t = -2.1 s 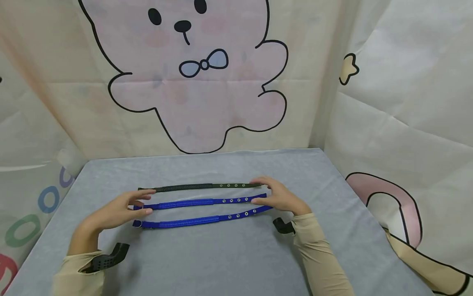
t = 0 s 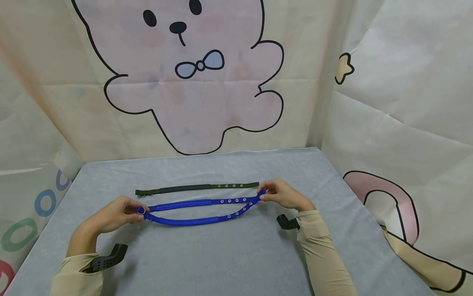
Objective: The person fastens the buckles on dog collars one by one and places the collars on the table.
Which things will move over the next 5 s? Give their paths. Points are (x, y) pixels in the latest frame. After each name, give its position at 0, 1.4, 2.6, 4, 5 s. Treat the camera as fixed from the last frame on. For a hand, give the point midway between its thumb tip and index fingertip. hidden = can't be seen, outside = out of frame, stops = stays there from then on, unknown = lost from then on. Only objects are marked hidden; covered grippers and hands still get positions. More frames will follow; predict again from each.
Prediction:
left hand: (148, 217) (175, 193) (187, 190) (199, 195) (204, 199)
right hand: (262, 198) (245, 191) (227, 199) (216, 209) (213, 212)

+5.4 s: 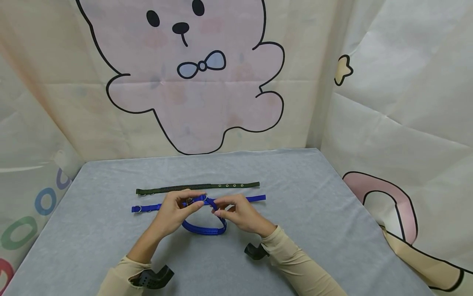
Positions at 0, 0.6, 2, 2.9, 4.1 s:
left hand: (207, 200) (211, 201) (216, 211) (212, 215) (211, 216)

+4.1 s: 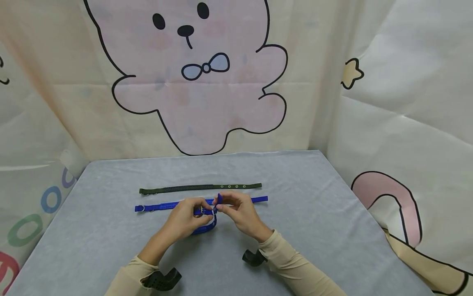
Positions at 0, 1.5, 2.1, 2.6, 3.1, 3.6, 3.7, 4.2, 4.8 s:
left hand: (215, 216) (212, 208) (212, 206) (212, 206) (213, 204) (212, 205) (214, 206) (217, 210) (216, 209)

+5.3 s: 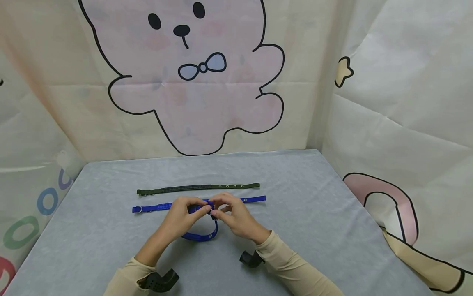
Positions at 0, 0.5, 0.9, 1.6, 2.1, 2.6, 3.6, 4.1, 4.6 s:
right hand: (211, 208) (213, 206) (217, 200) (220, 196) (225, 191) (225, 190) (220, 196) (217, 201) (216, 200)

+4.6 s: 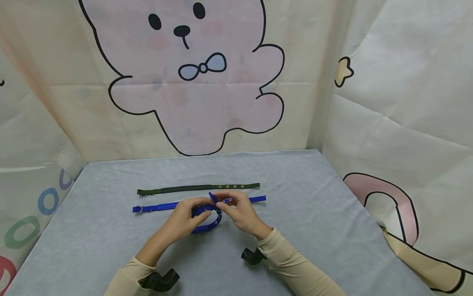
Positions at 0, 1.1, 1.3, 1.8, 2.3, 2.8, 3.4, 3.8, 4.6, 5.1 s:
blue dog collar: (206, 218) (204, 218) (204, 218) (203, 217) (203, 217) (203, 218) (203, 218) (201, 217) (200, 215) (197, 220)
left hand: (216, 209) (212, 207) (212, 206) (212, 205) (212, 206) (213, 207) (212, 207) (210, 202) (203, 196) (195, 203)

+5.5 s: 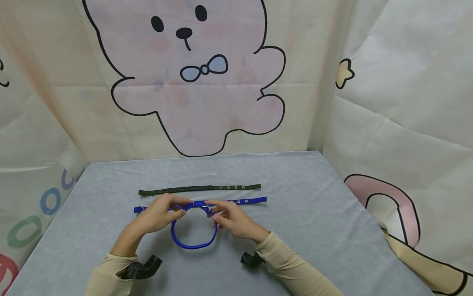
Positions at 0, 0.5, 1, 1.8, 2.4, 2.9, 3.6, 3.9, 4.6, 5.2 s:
blue dog collar: (194, 227) (186, 234) (186, 239) (185, 244) (182, 245) stops
left hand: (192, 208) (188, 216) (186, 221) (184, 229) (180, 230) (180, 229) (180, 217) (177, 203) (159, 187) (150, 192)
right hand: (210, 212) (204, 220) (205, 224) (203, 232) (202, 234) (201, 233) (208, 222) (214, 214) (230, 196) (245, 185)

